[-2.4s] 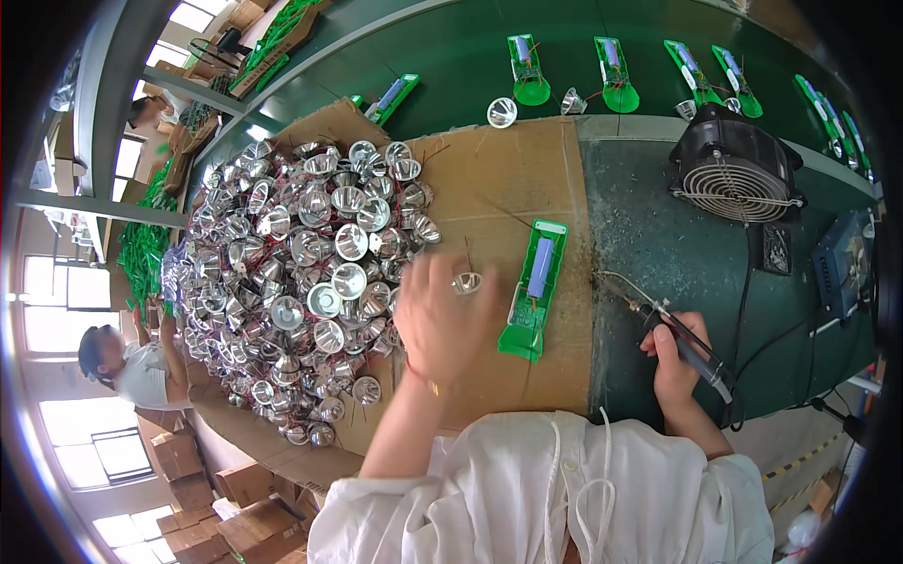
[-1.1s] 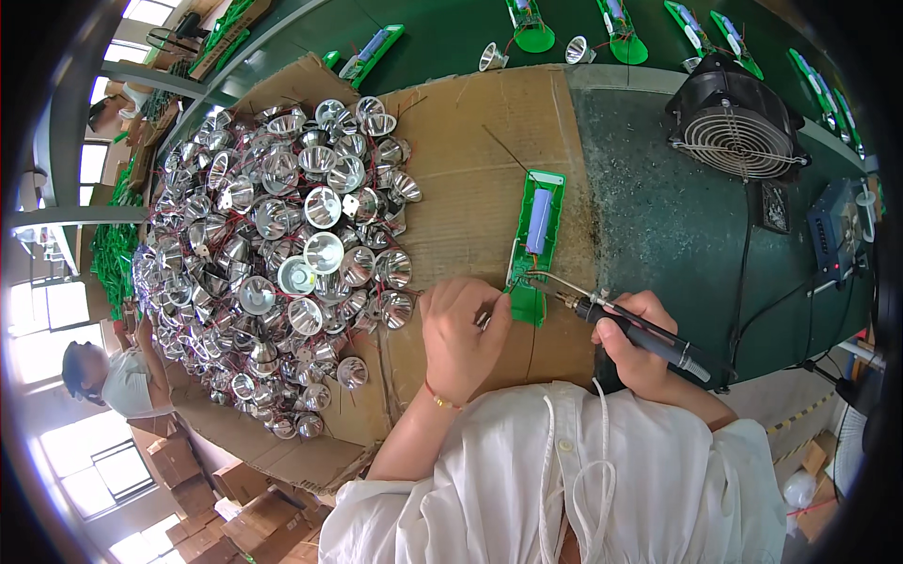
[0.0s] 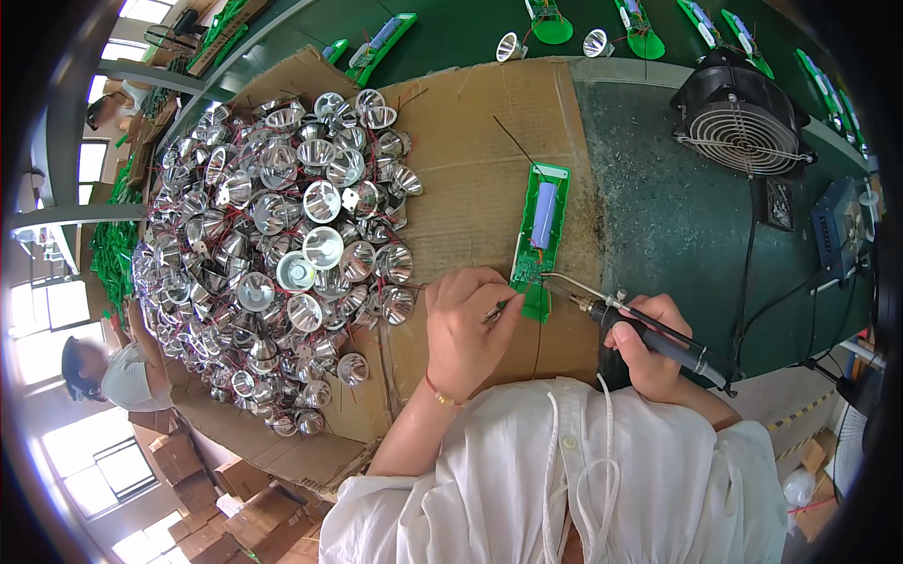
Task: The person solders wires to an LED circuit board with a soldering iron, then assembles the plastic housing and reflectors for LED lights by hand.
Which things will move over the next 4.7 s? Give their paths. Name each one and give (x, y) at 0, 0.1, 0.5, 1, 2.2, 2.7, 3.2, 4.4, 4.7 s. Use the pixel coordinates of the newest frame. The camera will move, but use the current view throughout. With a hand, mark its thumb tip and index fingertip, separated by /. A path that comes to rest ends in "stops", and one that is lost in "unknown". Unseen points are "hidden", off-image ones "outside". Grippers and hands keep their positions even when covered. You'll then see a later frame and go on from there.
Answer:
soldering iron: (649, 334) (648, 334) (656, 339) (666, 328) (688, 296) (693, 295) (691, 293) (677, 331) (663, 348)
green housing with battery: (539, 241) (539, 241) (539, 241) (539, 241) outside (522, 8) stops
green housing with battery: (381, 47) (381, 47) (381, 47) (381, 47) (381, 47) (412, 34) (541, 228) (543, 247) (543, 247)
silver reflector cup with wires: (494, 313) (493, 313) (495, 312) (506, 35) stops
silver reflector cup with wires: hidden hidden hidden hidden (450, 313) (450, 313) (450, 313) (482, 323) (491, 326)
left hand: (515, 298)/(509, 294) (515, 298)/(509, 294) (515, 298)/(509, 294) (447, 268)/(443, 262) (464, 34)/(452, 52) (413, 57)/(395, 27) (553, 267)/(523, 212) (491, 307)/(486, 301) (516, 301)/(512, 300)
right hand: (616, 325)/(626, 313) (614, 326)/(626, 314) (629, 332)/(638, 320) (641, 318)/(650, 306) (673, 281)/(677, 277) (669, 277)/(674, 274) (670, 271)/(674, 268) (661, 327)/(669, 314) (626, 339)/(640, 325)

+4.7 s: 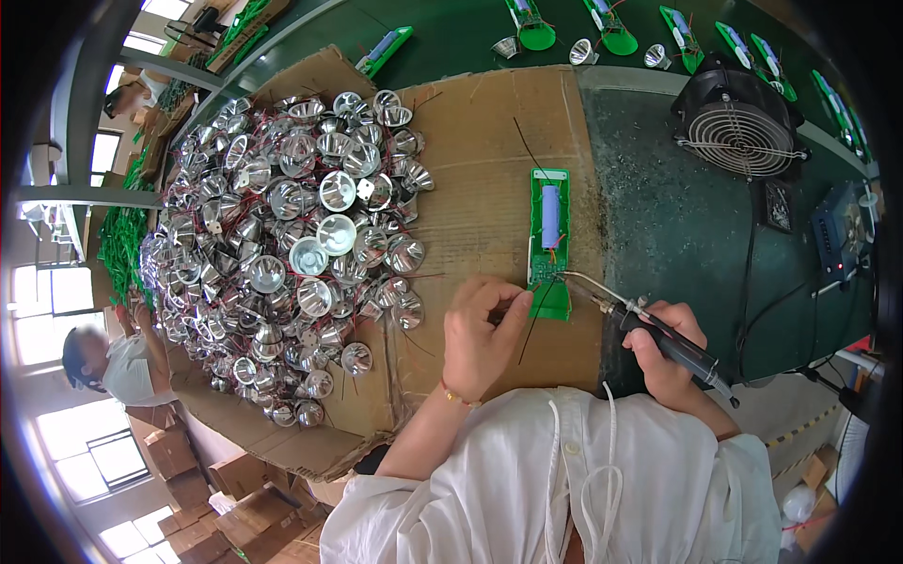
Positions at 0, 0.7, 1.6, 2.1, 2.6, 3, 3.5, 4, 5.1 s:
soldering iron: (666, 343) (664, 343) (664, 337) (664, 338) (651, 332) (660, 332) (694, 307) (687, 306) (696, 301)
green housing with battery: (549, 244) (549, 244) (549, 244) (549, 244) (549, 244) (549, 244) (559, 234) (553, 13) (553, 13)
silver reflector cup with wires: (497, 316) (510, 307) (513, 308) (510, 314) (518, 301) (536, 310) (560, 323) (526, 39) (526, 39)
left hand: (522, 295)/(518, 293) (532, 293)/(526, 292) (540, 301)/(528, 293) (528, 296)/(521, 296) (530, 285)/(522, 291) unknown
right hand: (630, 334)/(643, 320) (627, 334)/(641, 320) (641, 328)/(648, 319) (637, 330)/(646, 319) (620, 321)/(630, 312) (633, 320)/(642, 314) (675, 291)/(683, 288) (658, 295)/(670, 291) (673, 282)/(676, 277)

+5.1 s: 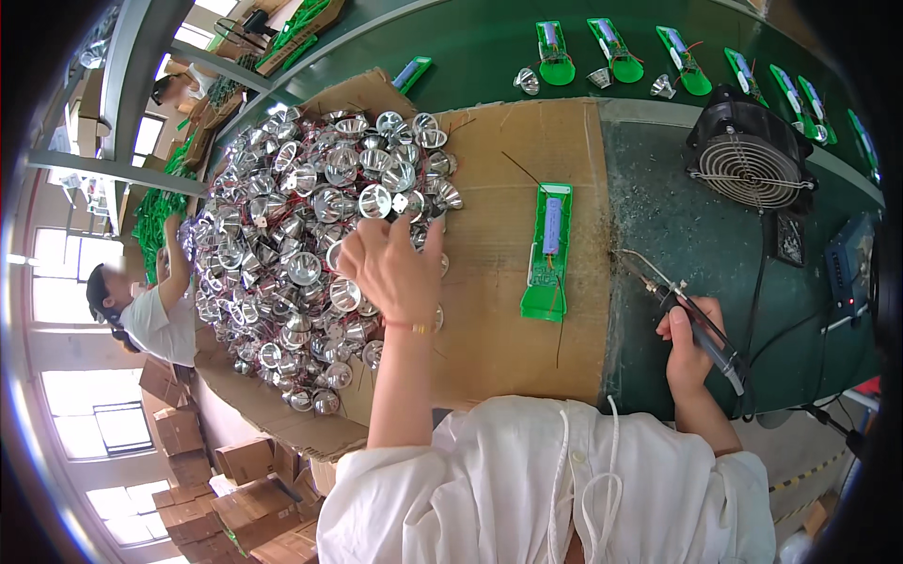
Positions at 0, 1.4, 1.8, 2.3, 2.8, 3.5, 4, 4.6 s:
soldering iron: (697, 329) (641, 338) (650, 336) (651, 350) (649, 348) (685, 344) (693, 322) (683, 322)
green housing with battery: (549, 251) (549, 251) (549, 251) (549, 251) (549, 251) (549, 251) (534, 77) (544, 48)
green housing with battery: (409, 76) (409, 76) (409, 76) (409, 76) (409, 76) (409, 76) (409, 76) (447, 76)
silver reflector cup with wires: hidden (512, 302) (512, 302) (511, 307) (514, 319) (518, 335) (538, 143) (532, 89)
left hand: (431, 230)/(410, 227) (535, 289)/(528, 296) (535, 288)/(527, 295) (539, 292)/(532, 293) (545, 297)/(536, 299) (531, 294)/(524, 293) (516, 112)/(511, 124) (449, 88)/(438, 57)
right hand: (675, 308)/(680, 304) (611, 325)/(622, 319) (625, 326)/(635, 319) (622, 336)/(635, 328) (618, 333)/(629, 328) (658, 324)/(668, 320) (667, 303)/(675, 303) (658, 301)/(665, 301)

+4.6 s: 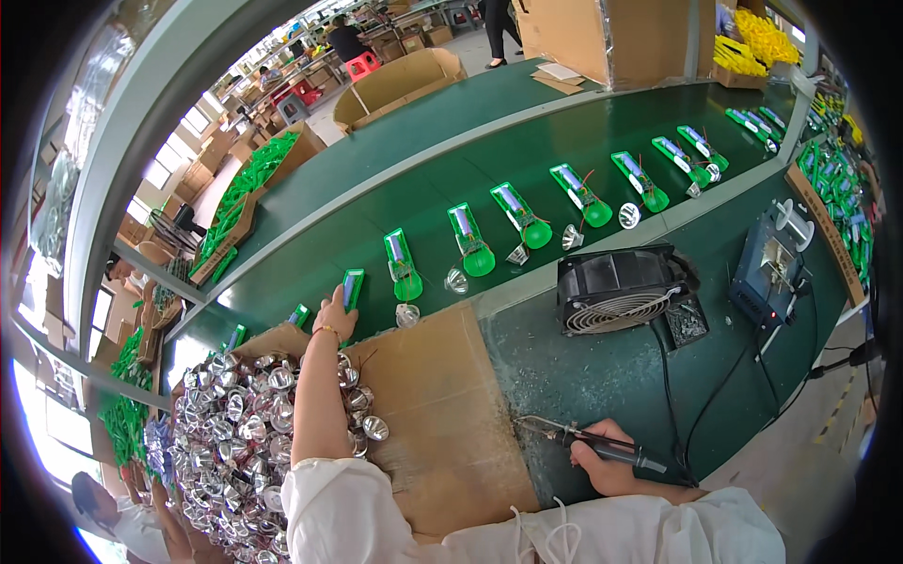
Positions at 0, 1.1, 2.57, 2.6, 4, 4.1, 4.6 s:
soldering iron: (604, 447) (612, 434) (565, 487) (564, 486) (568, 485) (568, 486) (562, 490)
green housing with battery: (348, 299) (464, 446) stops
silver reflector cup with wires: hidden (386, 518) hidden hidden hidden hidden (450, 491)
left hand: (353, 310)/(338, 279) (420, 519)/(390, 519) (447, 482)/(445, 485) (449, 482)/(447, 485) (456, 485)/(453, 482) (457, 484)/(453, 482) (459, 477)/(455, 479)
right hand: (573, 443)/(582, 439) (588, 427)/(590, 422) (533, 491)/(539, 479) (531, 488)/(539, 476) (540, 482)/(548, 473) (540, 484)/(549, 474) (533, 491)/(543, 481)

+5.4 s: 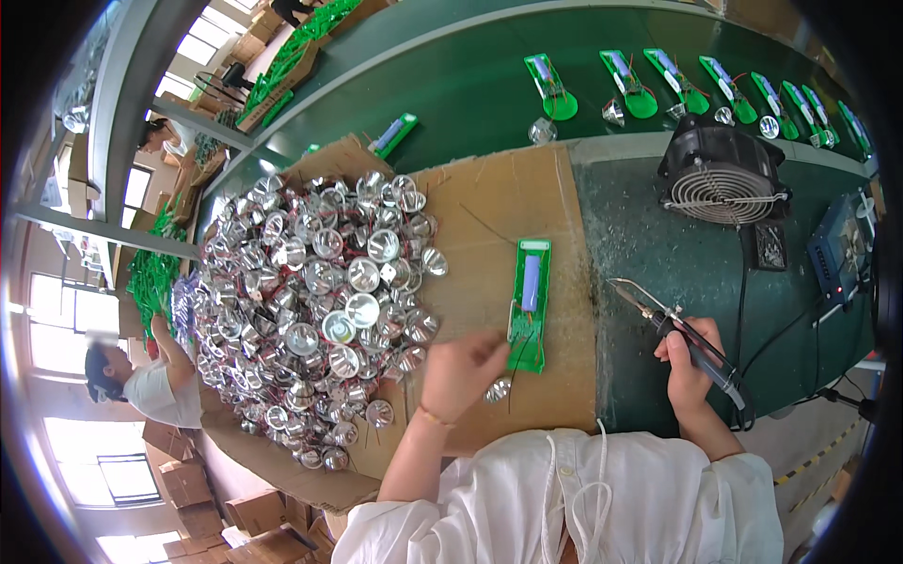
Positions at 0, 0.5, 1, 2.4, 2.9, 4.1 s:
soldering iron: (691, 348) (676, 346) (677, 344) (644, 394) (637, 380) (642, 387)
green housing with battery: (529, 305) (491, 96) (520, 93) stops
green housing with battery: (392, 135) (392, 135) (410, 113) (539, 306) stops
silver reflector cup with wires: (497, 389) (500, 141) (515, 137) stops
left hand: (501, 337)/(494, 338) (465, 117)/(460, 114) (423, 118)/(397, 79) (510, 353)/(510, 348) (526, 348)/(520, 350) (534, 352)/(526, 353)
right hand: (668, 333)/(675, 328) (647, 333)/(659, 329) (653, 333)/(663, 328) (613, 381)/(624, 368) (603, 369)/(615, 363) (612, 374)/(623, 368)

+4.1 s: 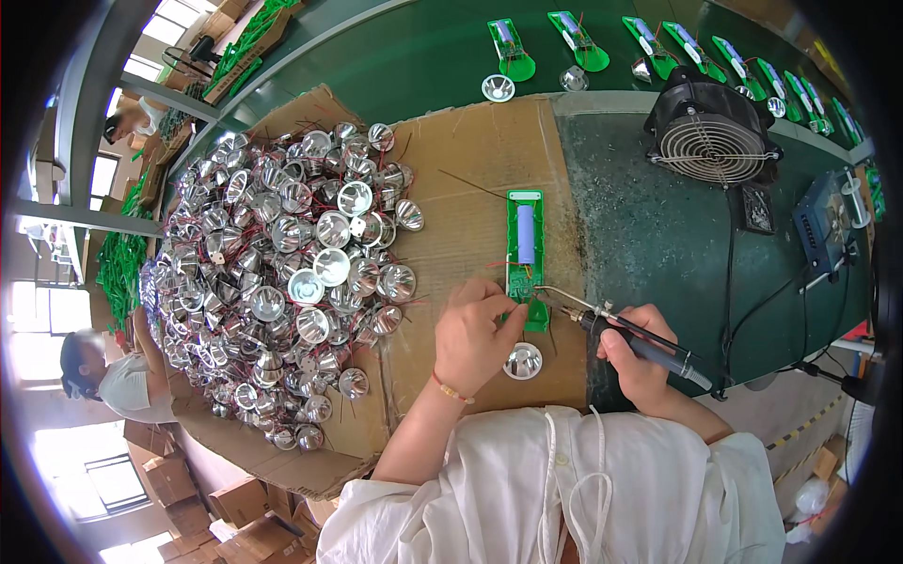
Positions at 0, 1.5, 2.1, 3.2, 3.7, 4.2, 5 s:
soldering iron: (638, 344) (687, 298) (684, 301) (686, 292) (683, 286) (686, 289) (689, 291)
green housing with battery: (525, 259) (509, 183) (425, 50) stops
silver reflector cup with wires: (522, 361) (518, 289) (479, 98) stops
left hand: (520, 310)/(511, 312) (496, 227)/(491, 237) (484, 129)/(466, 115) (437, 115)/(397, 98) (385, 117)/(326, 134) (279, 171)/(287, 162) (276, 172)/(286, 156)
right hand: (606, 331)/(616, 325) (667, 277)/(671, 279) (665, 281)/(671, 278) (669, 269)/(674, 265) stops

